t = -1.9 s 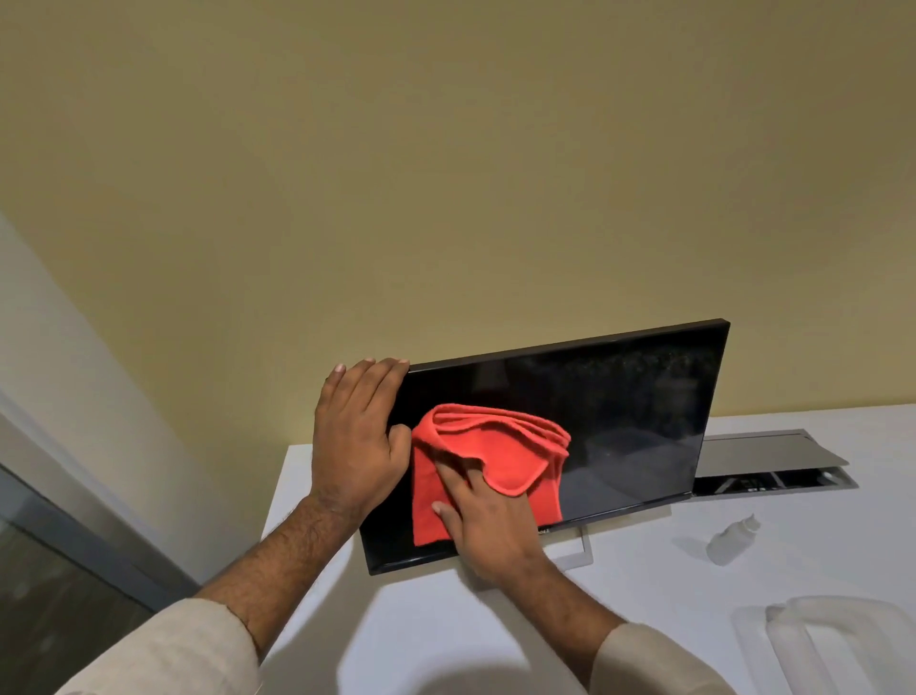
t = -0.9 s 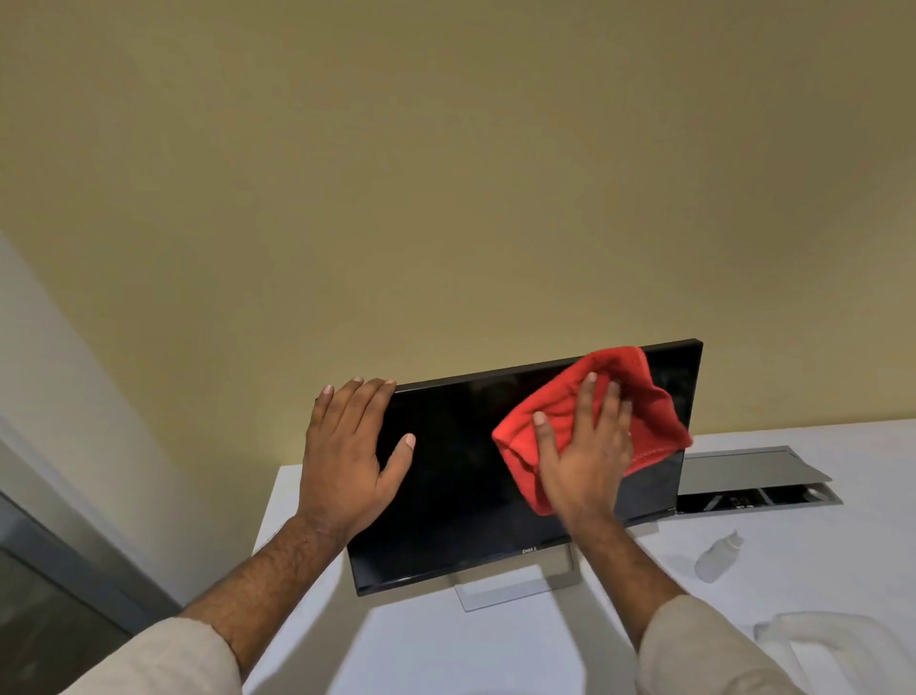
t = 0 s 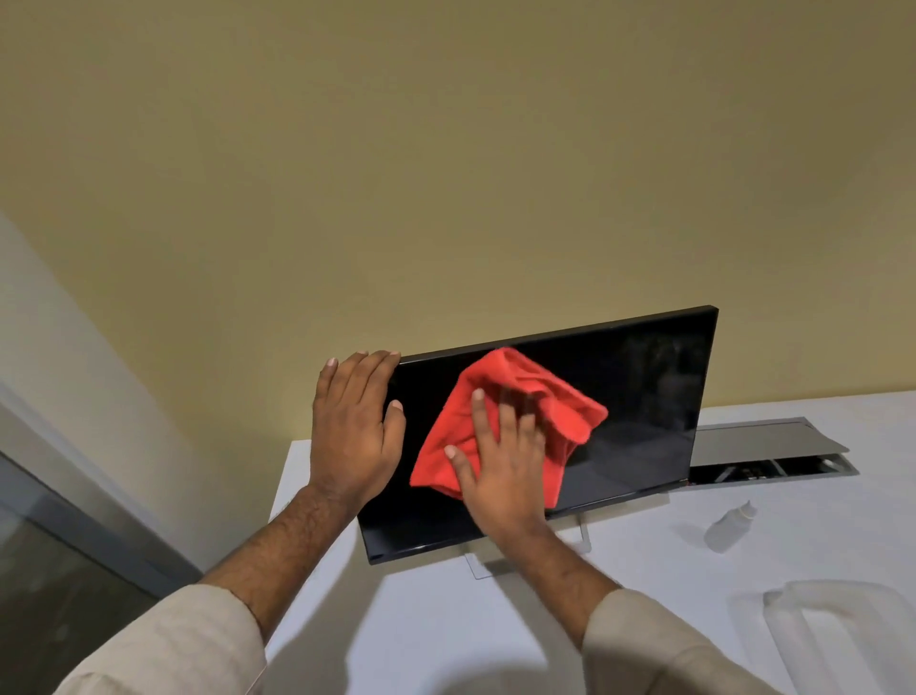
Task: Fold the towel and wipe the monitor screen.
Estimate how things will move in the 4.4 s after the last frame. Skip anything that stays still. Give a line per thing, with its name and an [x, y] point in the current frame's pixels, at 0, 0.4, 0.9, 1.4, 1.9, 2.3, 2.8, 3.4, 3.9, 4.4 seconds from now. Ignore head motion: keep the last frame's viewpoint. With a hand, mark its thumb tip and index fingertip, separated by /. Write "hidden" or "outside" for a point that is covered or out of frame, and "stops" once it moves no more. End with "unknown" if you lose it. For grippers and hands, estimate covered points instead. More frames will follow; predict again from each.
red towel: [507, 423] [485, 532] [480, 487] [535, 543] [484, 554] [537, 542] [539, 543] [594, 537] [594, 529] [644, 521]
left hand: [390, 402]/[392, 357] [392, 404]/[392, 359] [392, 404]/[391, 358] [393, 406]/[390, 356] [395, 407]/[391, 356] [408, 414]/[392, 357] [538, 398]/[535, 334] [523, 405]/[533, 334] stops
right hand: [452, 444]/[483, 390] [442, 583]/[455, 518] [425, 540]/[452, 473] [500, 577]/[518, 527] [434, 605]/[460, 559] [507, 566]/[524, 529] [496, 580]/[525, 537] [527, 563]/[555, 525] [568, 542]/[580, 510] [593, 535]/[609, 512]

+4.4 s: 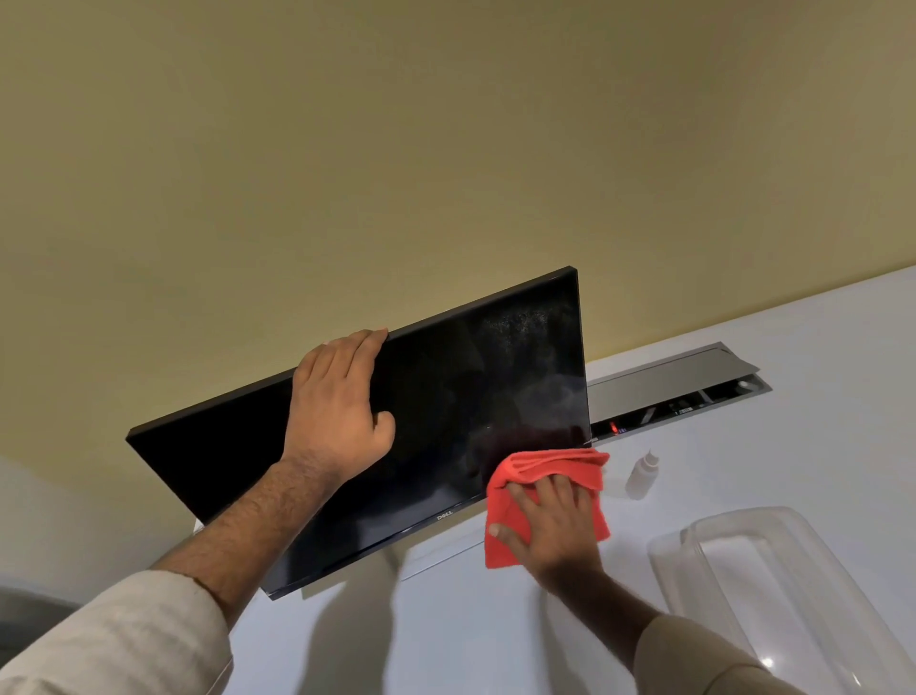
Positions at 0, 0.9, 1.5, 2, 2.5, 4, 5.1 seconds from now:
red towel: [544, 496] [511, 513] [469, 531] [461, 545] [498, 534] [552, 524] [579, 513]
right hand: [492, 522]/[513, 492] [455, 546]/[475, 509] [443, 555]/[437, 530] [433, 547]/[410, 524] [484, 522]/[469, 496] [554, 496]/[542, 475] [561, 474]/[577, 442]

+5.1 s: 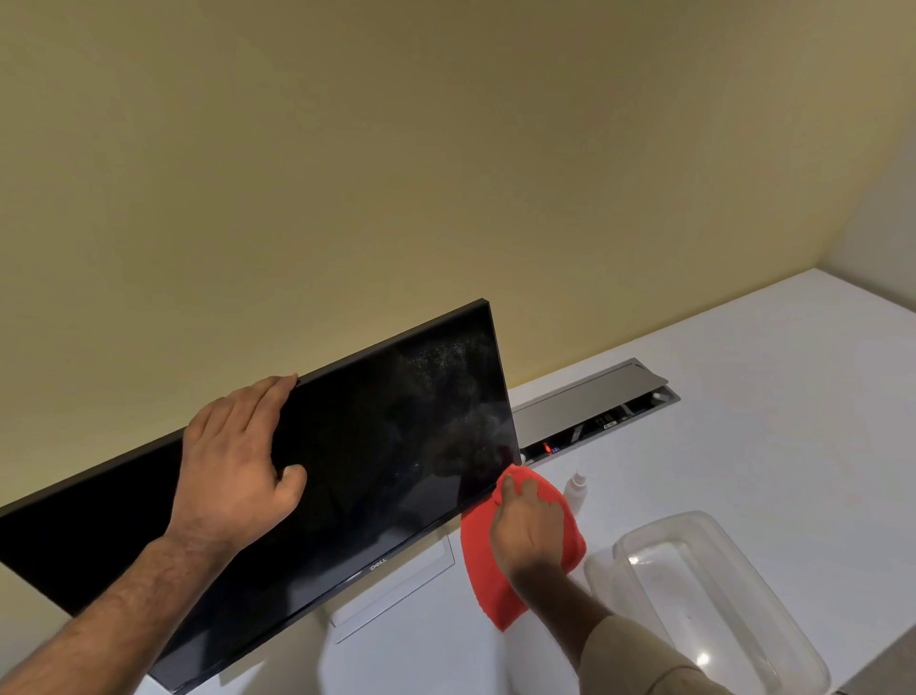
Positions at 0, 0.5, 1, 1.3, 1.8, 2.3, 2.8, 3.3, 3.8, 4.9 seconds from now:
red towel: [515, 542] [524, 550] [518, 547] [490, 492] [439, 407] [411, 494] [399, 395] [472, 377] [467, 363] [481, 415]
right hand: [496, 504]/[509, 469] [514, 514]/[531, 485] [505, 505]/[515, 486] [498, 481]/[484, 441] [411, 403]/[424, 354] [365, 519]/[364, 462] [329, 428]/[354, 348] [488, 331]/[527, 318] [427, 355]/[453, 307] [459, 383]/[495, 363]

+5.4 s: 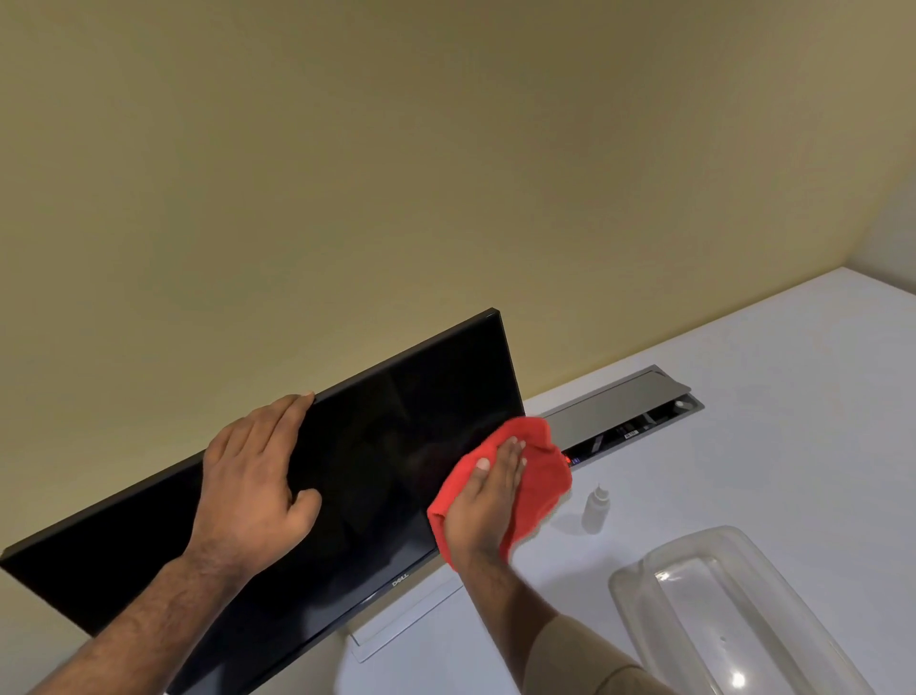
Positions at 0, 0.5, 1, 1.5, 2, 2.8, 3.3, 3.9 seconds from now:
red towel: [501, 490] [479, 513] [445, 496] [432, 553] [525, 491] [520, 424] [526, 480] [524, 514]
right hand: [488, 458]/[513, 440] [445, 485]/[491, 467] [365, 491]/[429, 447] [364, 642]/[376, 558] [484, 476]/[535, 445] [473, 405]/[522, 372] [504, 457]/[535, 439] [527, 492]/[521, 492]

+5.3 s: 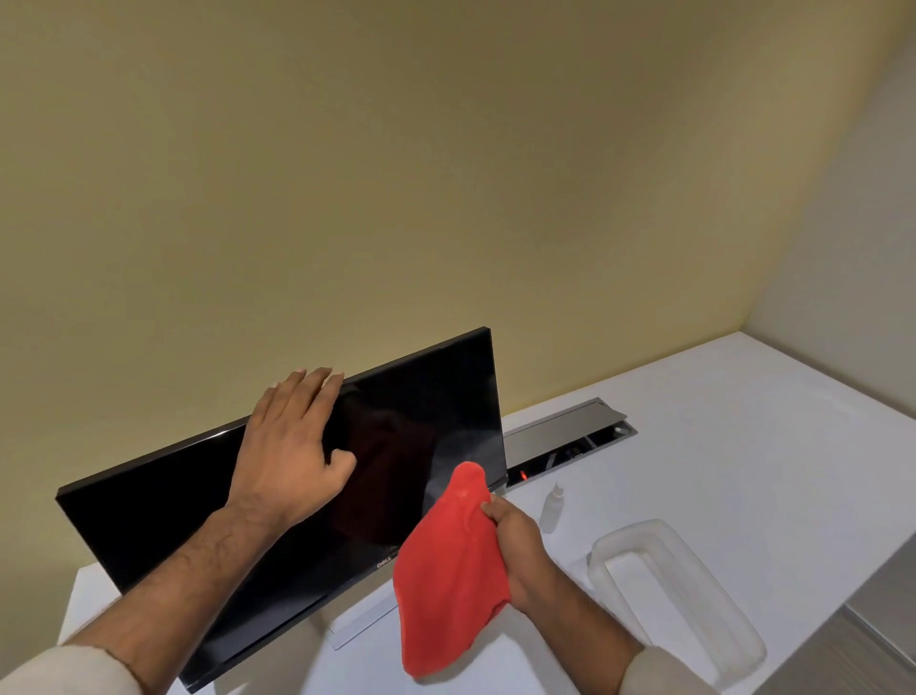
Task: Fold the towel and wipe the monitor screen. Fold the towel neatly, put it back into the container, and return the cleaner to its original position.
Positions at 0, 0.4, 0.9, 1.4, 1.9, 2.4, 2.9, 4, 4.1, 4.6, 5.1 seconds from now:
red towel: [449, 576] [441, 567] [438, 596] [469, 610] [494, 583] [436, 584] [424, 591] [511, 583] [525, 584] [623, 548] [724, 532]
left hand: [336, 454]/[332, 380] [376, 567]/[364, 538] [379, 597]/[433, 595] [435, 615]/[431, 599] [412, 611]/[447, 661] [389, 590]/[411, 585] [380, 632]/[380, 573] [452, 605]/[446, 555] [465, 601]/[459, 548] [564, 590]/[559, 545] [716, 530]/[693, 507]
right hand: [483, 515]/[466, 517] [480, 498]/[471, 509] [463, 563]/[435, 536] [498, 550]/[474, 528] [472, 539]/[433, 505] [466, 537]/[434, 512] [473, 558]/[449, 528] [550, 542]/[533, 516] [564, 547]/[540, 526] [660, 521]/[639, 504] [709, 489]/[696, 468]

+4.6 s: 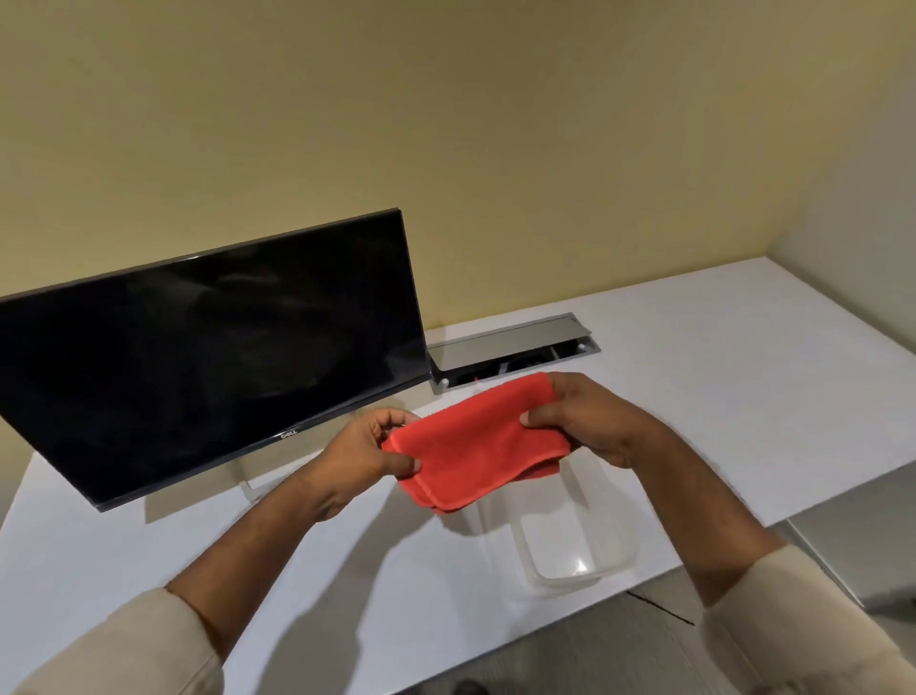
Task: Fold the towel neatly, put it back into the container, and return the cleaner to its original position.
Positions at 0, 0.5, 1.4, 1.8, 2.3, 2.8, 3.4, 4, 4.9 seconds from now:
red towel: [479, 441] [583, 438] [567, 502] [548, 510] [543, 513] [551, 513] stops
small clear spray bottle: [476, 406] [476, 406] [476, 406] [476, 406] [476, 406] [476, 406] [476, 406] [513, 393] [575, 459]
left hand: [417, 473]/[424, 433] [580, 436]/[571, 413] [494, 481]/[474, 472] [521, 521]/[500, 502] [522, 532]/[505, 511] [409, 509]/[394, 491] [372, 533]/[343, 502] stops
right hand: [524, 421]/[508, 402] [578, 394]/[570, 371] [571, 499]/[557, 471] [555, 519]/[547, 489] [545, 546]/[553, 477] [537, 481]/[551, 451] [478, 397]/[477, 376] [525, 379]/[527, 380] [584, 446]/[587, 442]

